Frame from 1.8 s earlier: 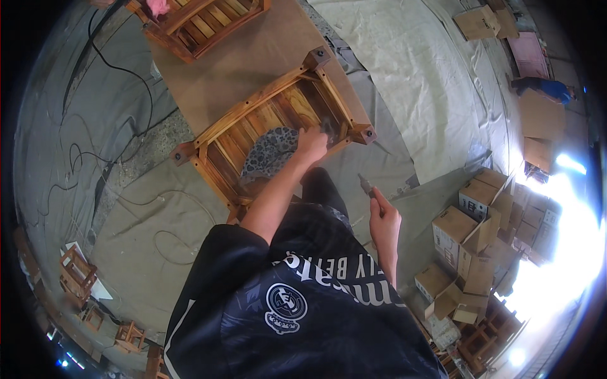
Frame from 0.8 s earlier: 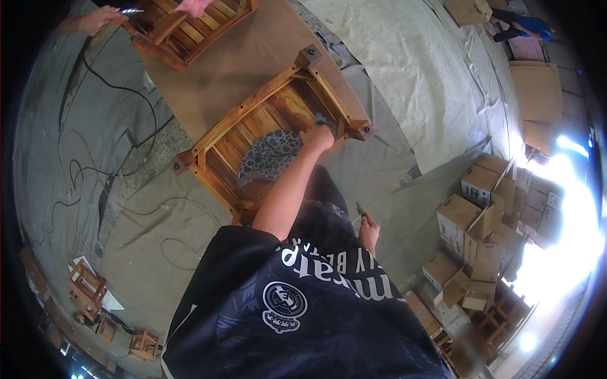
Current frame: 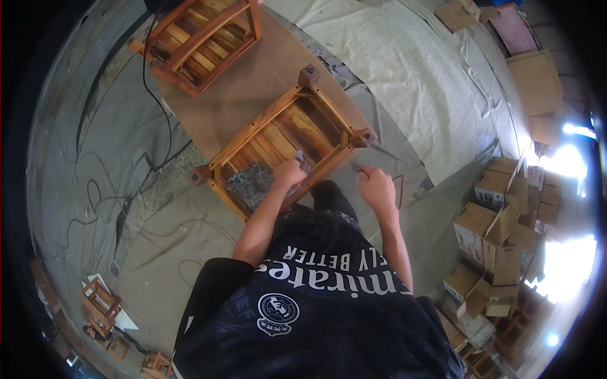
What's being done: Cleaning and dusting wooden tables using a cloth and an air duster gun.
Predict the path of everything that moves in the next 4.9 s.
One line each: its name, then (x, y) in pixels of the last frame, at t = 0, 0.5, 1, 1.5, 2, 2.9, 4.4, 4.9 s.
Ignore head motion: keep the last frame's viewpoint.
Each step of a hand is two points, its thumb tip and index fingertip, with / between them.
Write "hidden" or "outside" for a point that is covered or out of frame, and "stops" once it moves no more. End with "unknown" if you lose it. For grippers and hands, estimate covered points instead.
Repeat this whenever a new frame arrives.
grey patterned cloth: (258, 180) (276, 167) (249, 192) (283, 185) (238, 180) (246, 185) stops
air duster gun with hose: (358, 169) (358, 174) (358, 190) (387, 185) (344, 100) hidden (214, 143) (212, 146)
left hand: (302, 173)/(300, 168) (322, 156)/(323, 152) (291, 188)/(281, 189) (329, 185)/(326, 176) (246, 179)/(233, 180) (251, 167)/(242, 172) stops
right hand: (363, 176)/(364, 168) (359, 183)/(360, 174) (365, 199)/(363, 192) (396, 193)/(393, 183) (353, 107)/(345, 104) (280, 70)/(282, 69) (213, 139)/(214, 140) (212, 141)/(213, 143)

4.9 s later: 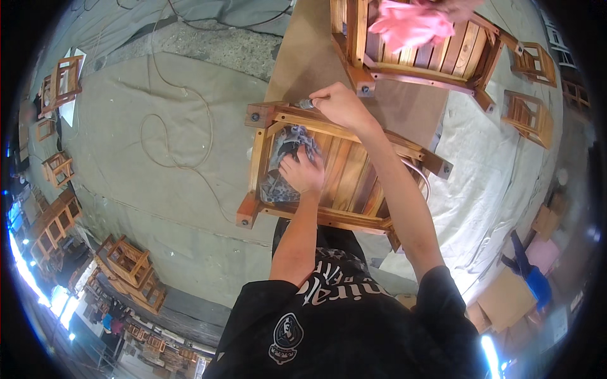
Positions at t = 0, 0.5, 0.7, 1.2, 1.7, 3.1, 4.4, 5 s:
grey patterned cloth: (287, 163) (289, 166) (279, 117) (241, 103) (247, 101) (262, 147) (286, 182) (349, 117)
air duster gun with hose: (306, 103) (353, 168) (363, 224) (347, 243) (380, 270) (399, 291) (365, 262) (348, 275)
left hand: (312, 153)/(299, 146) (310, 147)/(300, 136) (313, 121)/(312, 104) (269, 119)/(279, 102) (273, 115)/(292, 99) (279, 150)/(275, 129) (295, 176)/(283, 162) (367, 132)/(369, 122)
right hand: (314, 102)/(310, 100) (372, 176)/(368, 163) (379, 234)/(376, 218) (361, 263)/(364, 243) (381, 286)/(387, 271) (398, 297)/(399, 294) (366, 267)/(366, 262) (348, 279)/(350, 275)

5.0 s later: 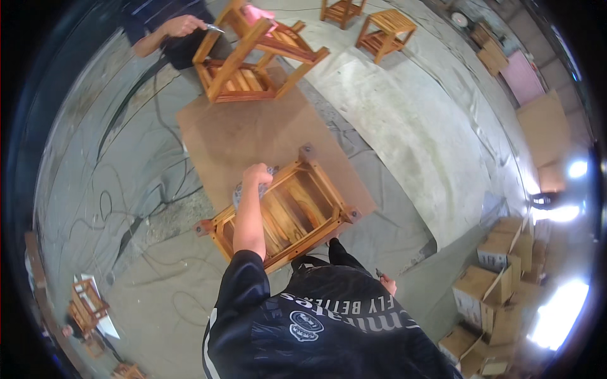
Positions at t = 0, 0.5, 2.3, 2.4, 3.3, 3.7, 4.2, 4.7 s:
grey patterned cloth: (247, 189) (276, 180) (231, 224) (232, 221) (287, 236) (200, 259) (250, 295) (234, 304)
air duster gun with hose: (380, 275) (384, 274) (375, 255) (373, 258) (388, 238) (361, 245) (366, 249) (369, 275)
left hand: (262, 185)/(262, 179) (282, 169)/(279, 167) (240, 216)/(219, 217) (237, 216)/(220, 210) (286, 246)/(283, 233) (207, 264)/(199, 252) (242, 287)/(239, 276) (233, 297)/(219, 295)
right hand: (382, 277)/(383, 274) (384, 277)/(387, 274) (377, 258)/(377, 256) (375, 260)/(375, 257) (388, 240)/(389, 236) (364, 248)/(365, 243) (366, 251)/(367, 248) (373, 278)/(373, 273)

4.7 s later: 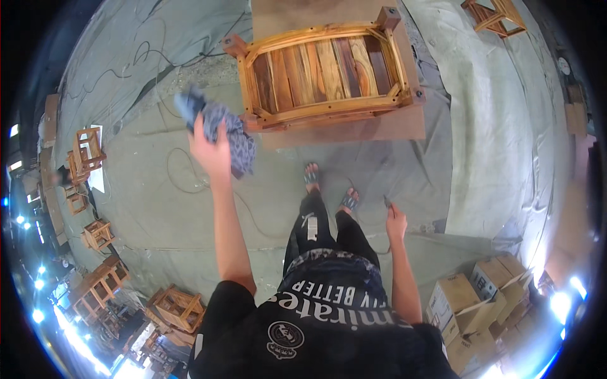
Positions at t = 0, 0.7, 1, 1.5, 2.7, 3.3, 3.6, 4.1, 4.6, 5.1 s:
grey patterned cloth: (221, 131) (244, 115) (245, 111) (240, 91) (319, 112) (332, 72) (352, 80) (316, 86) (304, 74) (349, 70)
air duster gun with hose: (388, 203) (367, 214) (363, 218) (362, 232) (355, 168) (370, 159) (381, 165) (381, 156) (395, 177) (394, 176)
left hand: (225, 121)/(210, 111) (255, 103)/(257, 96) (258, 91)/(259, 88) (261, 92)/(261, 89) (319, 115)/(312, 111) (340, 70)/(329, 65) (363, 81)/(352, 79) (320, 91)/(318, 88) (324, 70)/(321, 70) (365, 82)/(362, 79)
right hand: (391, 208)/(392, 203) (368, 223)/(372, 216) (364, 229)/(369, 222) (361, 240)/(367, 234) (359, 173)/(362, 167) (371, 166)/(374, 160) (380, 171)/(384, 166) (382, 162)/(385, 158) (394, 183)/(398, 180) (394, 181)/(397, 178)

